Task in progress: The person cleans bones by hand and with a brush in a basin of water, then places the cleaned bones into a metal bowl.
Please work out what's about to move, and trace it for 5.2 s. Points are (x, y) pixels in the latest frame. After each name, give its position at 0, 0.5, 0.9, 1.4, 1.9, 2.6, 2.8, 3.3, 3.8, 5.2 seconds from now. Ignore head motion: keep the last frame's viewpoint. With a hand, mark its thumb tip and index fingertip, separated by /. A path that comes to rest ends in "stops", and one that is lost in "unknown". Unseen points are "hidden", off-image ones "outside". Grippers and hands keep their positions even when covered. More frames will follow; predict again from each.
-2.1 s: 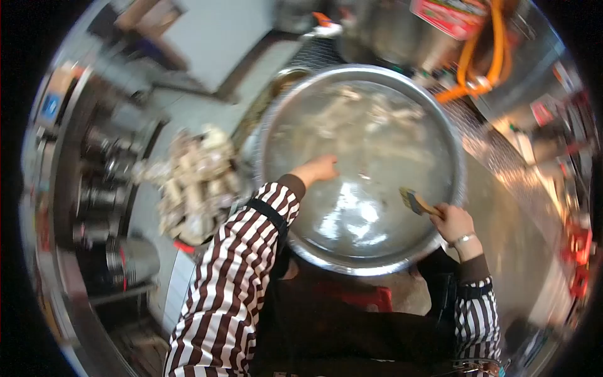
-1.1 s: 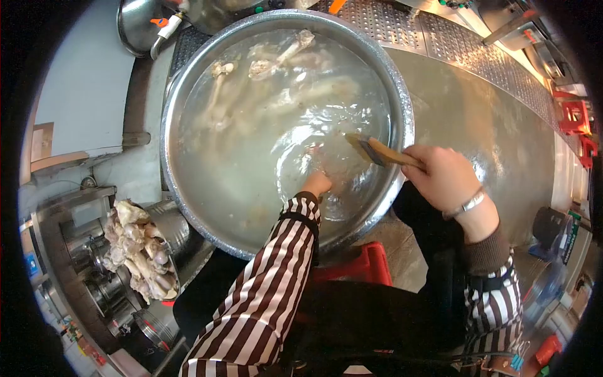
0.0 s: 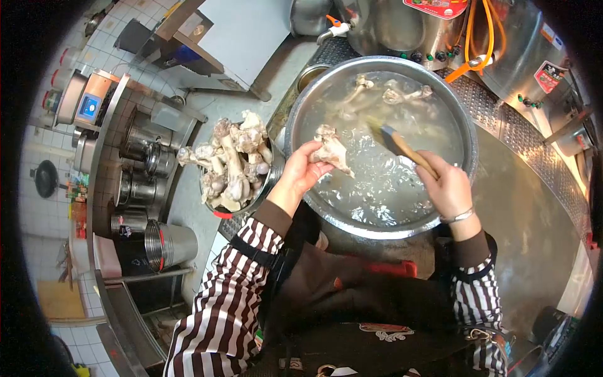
wooden-handled brush: (399, 144) (399, 157) (379, 140) (416, 142) (421, 169) (416, 164) (429, 154) (433, 154) (429, 156) (425, 157)
short hollow cut bone: (332, 151) (331, 148) (321, 146) (334, 142) (335, 145) (208, 154) hidden hidden hidden hidden
small bone fragment: hidden hidden hidden hidden hidden hidden hidden hidden (382, 184) (374, 194)
left hand: (318, 144)/(326, 140) (315, 145)/(321, 134) (309, 142)/(324, 134) (320, 142)/(326, 137) (320, 143)/(324, 137) (204, 153)/(196, 153) (303, 128)/(306, 125) (369, 216)/(372, 213) (375, 178)/(385, 177) (364, 195)/(364, 196)
right hand: (421, 170)/(421, 156) (415, 171)/(415, 162) (404, 165)/(403, 148) (430, 157)/(431, 148) (434, 175)/(433, 172) (431, 169)/(431, 167) (442, 165)/(444, 161) (445, 164)/(445, 161) (442, 164)/(442, 159) (439, 166)/(438, 163)

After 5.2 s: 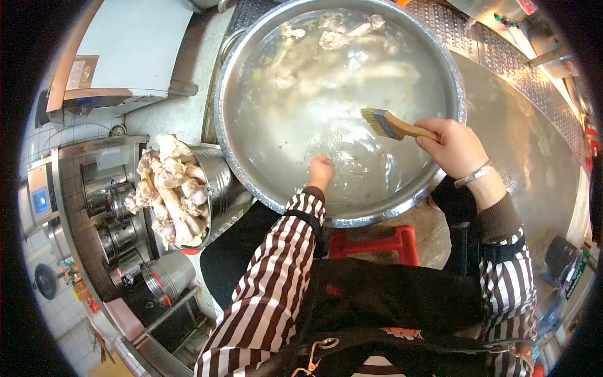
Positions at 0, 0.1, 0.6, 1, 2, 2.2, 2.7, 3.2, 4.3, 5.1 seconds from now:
wooden-handled brush: (399, 127) (394, 128) (405, 121) (402, 126) (391, 134) (387, 139) (380, 141) (380, 140) hidden (406, 145)
small bone fragment: (343, 168) (343, 167) (359, 162) (338, 172) (135, 188) (141, 177) (142, 172) (141, 171) hidden hidden
left hand: (332, 167)/(333, 167) (342, 168)/(345, 162) (346, 162)/(364, 143) (336, 180)/(336, 151) (130, 181)/(130, 178) (140, 182)/(142, 178) (141, 178)/(144, 175) (139, 179)/(143, 176) (134, 155)/(133, 145) (295, 82)/(278, 77)
right hand: (422, 140)/(419, 132) (422, 139)/(418, 131) (426, 134)/(425, 123) (425, 138)/(422, 129) (418, 144)/(416, 131) (413, 148)/(411, 135) (409, 150)/(404, 136) (411, 151)/(406, 136) unknown

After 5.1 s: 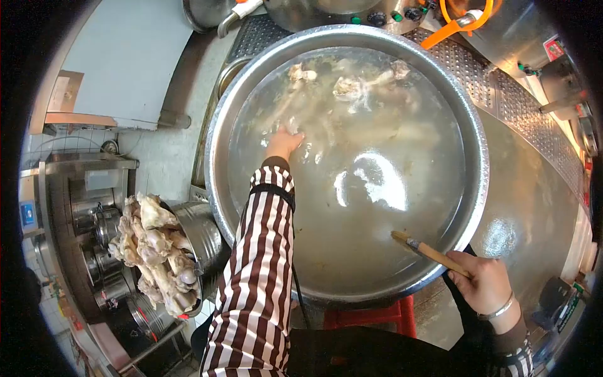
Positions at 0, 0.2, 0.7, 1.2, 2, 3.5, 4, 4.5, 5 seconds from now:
wooden-handled brush: (429, 253) (418, 255) (416, 263) (417, 254) hidden (338, 298) (384, 249) (378, 286) (344, 326)
long leg bone: hidden hidden (323, 211) (336, 229) (329, 221) (317, 286) (302, 267) (265, 241) (260, 233)
left hand: (300, 136)/(280, 125) (308, 150)/(294, 138) (330, 213)/(330, 217) (358, 247)/(353, 236) (342, 230)/(335, 222) (341, 293)/(335, 284) (324, 277)/(318, 260) (271, 244)/(284, 237) (279, 236)/(277, 230)
right hand: (456, 274)/(454, 256) (447, 279)/(444, 259) (445, 281)/(442, 266) (440, 269)/(438, 258) unknown

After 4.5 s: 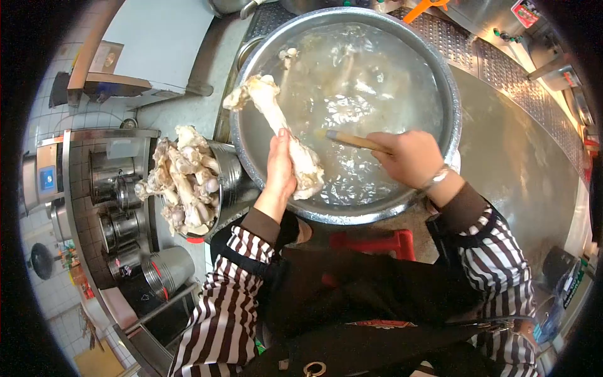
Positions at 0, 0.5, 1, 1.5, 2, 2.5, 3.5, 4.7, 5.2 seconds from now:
wooden-handled brush: (356, 141) (336, 180) (366, 158) (350, 164) (367, 153) (352, 169) (366, 120) (364, 139) (382, 138)
long leg bone: (280, 130) (276, 133) (307, 152) (316, 158) (313, 162) (320, 162) (334, 167) (291, 160) (294, 159)
left hand: (283, 129)/(293, 130) (289, 132)/(288, 134) (320, 151)/(313, 150) (328, 157)/(325, 155) (325, 169)/(324, 161) (329, 167)/(330, 161) (350, 172)/(345, 167) (287, 167)/(287, 161) (291, 166)/(292, 159)
right hand: (378, 161)/(369, 147) (369, 177)/(363, 171) (374, 169)/(373, 168) (368, 167)/(369, 163) (376, 162)/(380, 160) (370, 170)/(371, 170) (399, 133)/(392, 129) (387, 146)/(384, 140) (401, 140)/(401, 141)

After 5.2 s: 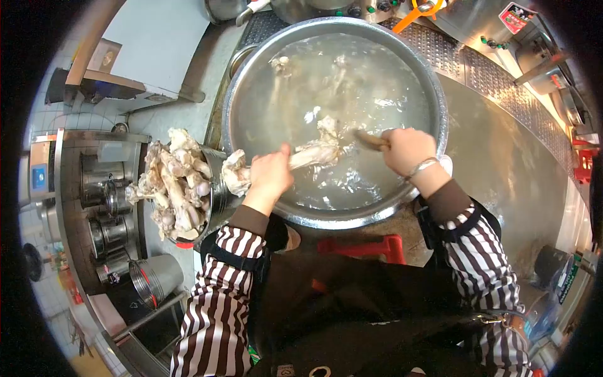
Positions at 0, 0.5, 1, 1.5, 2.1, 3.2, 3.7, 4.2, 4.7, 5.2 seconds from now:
wooden-handled brush: (371, 140) (378, 77) (357, 99) (350, 116) (332, 126) (340, 123) (373, 115) (363, 133) (343, 142) (337, 148)
long leg bone: (285, 162) (287, 144) (306, 163) (303, 169) (303, 163) (270, 136) (194, 138) (105, 240) (133, 219) (135, 222)
left hand: (282, 170)/(283, 163) (298, 153)/(296, 137) (318, 160)/(316, 158) (314, 165)/(310, 164) (318, 153)/(314, 157) (268, 121)/(269, 126) (187, 132)/(189, 130) (101, 232)/(99, 235) (131, 213)/(126, 214) (132, 213)/(132, 213)
right hand: (389, 142)/(389, 144) (408, 106)/(406, 87) (388, 125)/(380, 112) (379, 133)/(374, 122) (373, 139)/(360, 122) (373, 141)/(367, 125) (399, 125)/(397, 112) (387, 141)/(386, 128) (366, 148)/(363, 136) (362, 151)/(356, 140)

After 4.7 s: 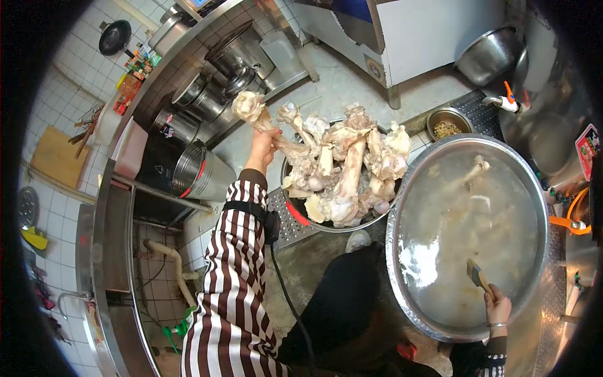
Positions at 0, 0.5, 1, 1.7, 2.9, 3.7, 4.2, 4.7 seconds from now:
wooden-handled brush: (480, 278) (473, 277) (470, 278) (465, 281) (463, 280) (455, 282) stops
long leg bone: (271, 135) (270, 138) (260, 162) (266, 149) (254, 104) (288, 163) (272, 175) (276, 177)
left hand: (278, 128)/(269, 123) (277, 130)/(275, 128) (257, 155)/(253, 153) (276, 144)/(267, 141) (263, 110)/(256, 99) (274, 179)/(279, 173) (287, 175)/(278, 164) (288, 170)/(282, 150)
right hand: (487, 296)/(492, 287) (483, 295)/(487, 285) (481, 295)/(484, 284) (477, 295)/(479, 285) (475, 296)/(478, 285) (471, 296)/(472, 286) stops

